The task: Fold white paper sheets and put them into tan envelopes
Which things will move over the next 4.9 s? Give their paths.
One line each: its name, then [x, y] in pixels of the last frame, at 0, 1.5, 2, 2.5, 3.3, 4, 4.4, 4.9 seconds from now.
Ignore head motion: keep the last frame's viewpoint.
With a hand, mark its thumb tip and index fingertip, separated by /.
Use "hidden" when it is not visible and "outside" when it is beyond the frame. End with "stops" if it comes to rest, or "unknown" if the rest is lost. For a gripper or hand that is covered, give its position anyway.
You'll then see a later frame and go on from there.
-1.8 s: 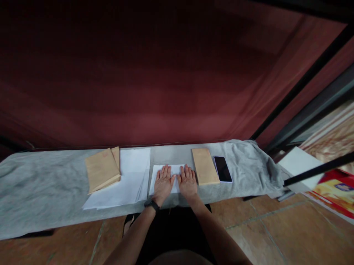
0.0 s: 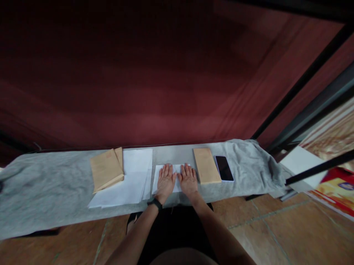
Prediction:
left hand: [174, 175]/[171, 168] [170, 180]/[166, 170] [163, 178]/[158, 171] [164, 178]/[163, 174] [161, 182]/[159, 168] [178, 180]/[177, 173] [172, 180]/[173, 170] [174, 178]/[172, 169]
right hand: [180, 175]/[182, 166] [174, 183]/[174, 174] [181, 186]/[182, 176] [175, 194]/[175, 180] [179, 189]/[173, 194] [180, 181]/[178, 172] [174, 175]/[173, 169] [180, 175]/[181, 166]

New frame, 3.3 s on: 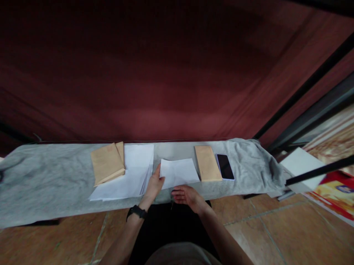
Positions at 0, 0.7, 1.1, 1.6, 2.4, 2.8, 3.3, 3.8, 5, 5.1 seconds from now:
left hand: [162, 178]/[161, 163] [179, 177]/[178, 169] [173, 176]/[175, 166] [175, 174]/[174, 165] [180, 171]/[178, 163] [178, 168]/[175, 160] [177, 178]/[177, 168] [175, 188]/[180, 179] stops
right hand: [180, 185]/[174, 190] [181, 178]/[180, 168] [175, 171]/[174, 165] [181, 172]/[183, 163] [183, 173]/[184, 164] unknown

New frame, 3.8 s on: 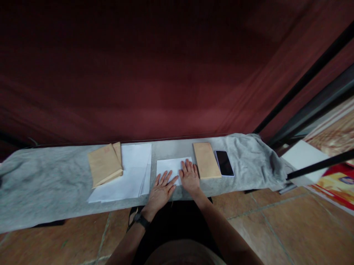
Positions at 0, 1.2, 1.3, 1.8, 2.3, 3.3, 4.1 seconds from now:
left hand: [174, 187]/[178, 178] [174, 188]/[177, 178] [174, 188]/[177, 178] [173, 187]/[172, 175] [168, 183]/[162, 172] [171, 172]/[167, 163] [168, 175]/[162, 166]
right hand: [181, 171]/[183, 162] [178, 171]/[178, 162] [178, 172]/[179, 163] [181, 177]/[182, 167] [185, 182]/[187, 171] [185, 181]/[188, 170] [175, 186]/[175, 176]

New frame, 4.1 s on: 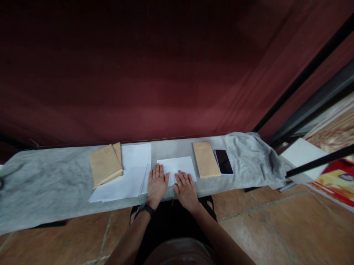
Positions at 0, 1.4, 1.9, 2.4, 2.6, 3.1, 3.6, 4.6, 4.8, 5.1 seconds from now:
folded white paper sheet: [175, 172] [175, 171] [176, 161] [186, 176] [186, 179] [181, 180] [173, 174] stops
right hand: [175, 185]/[175, 175] [182, 184]/[181, 174] [177, 179]/[176, 167] unknown

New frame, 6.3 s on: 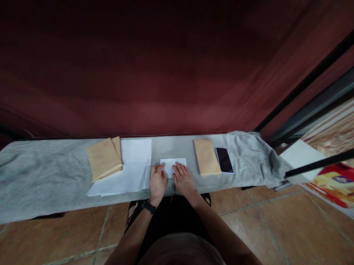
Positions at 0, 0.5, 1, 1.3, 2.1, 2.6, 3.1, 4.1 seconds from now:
left hand: [162, 172]/[165, 166] [171, 176]/[169, 166] [169, 179]/[162, 169] [172, 181]/[172, 170] [164, 181]/[171, 172] [173, 172]/[173, 163] [173, 172]/[174, 163] [166, 169]/[163, 160]
right hand: [175, 176]/[173, 167] [178, 175]/[178, 165] [183, 176]/[185, 166] [178, 180]/[177, 170] [182, 178]/[183, 168] [177, 174]/[175, 166] [174, 165]/[173, 159] [179, 175]/[184, 164]

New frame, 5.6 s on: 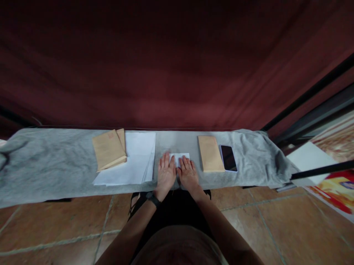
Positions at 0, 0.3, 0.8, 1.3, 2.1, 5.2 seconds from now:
right hand: [180, 170]/[180, 160] [181, 170]/[180, 160] [185, 167]/[188, 158] [175, 163]/[176, 156] [178, 164]/[181, 154] [173, 167]/[174, 158]

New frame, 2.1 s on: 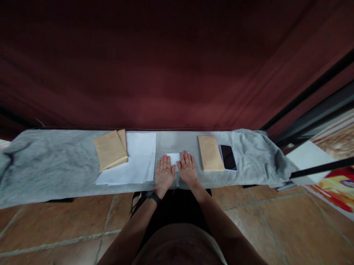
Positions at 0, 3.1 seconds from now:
right hand: [178, 163]/[182, 154] [174, 167]/[175, 158]

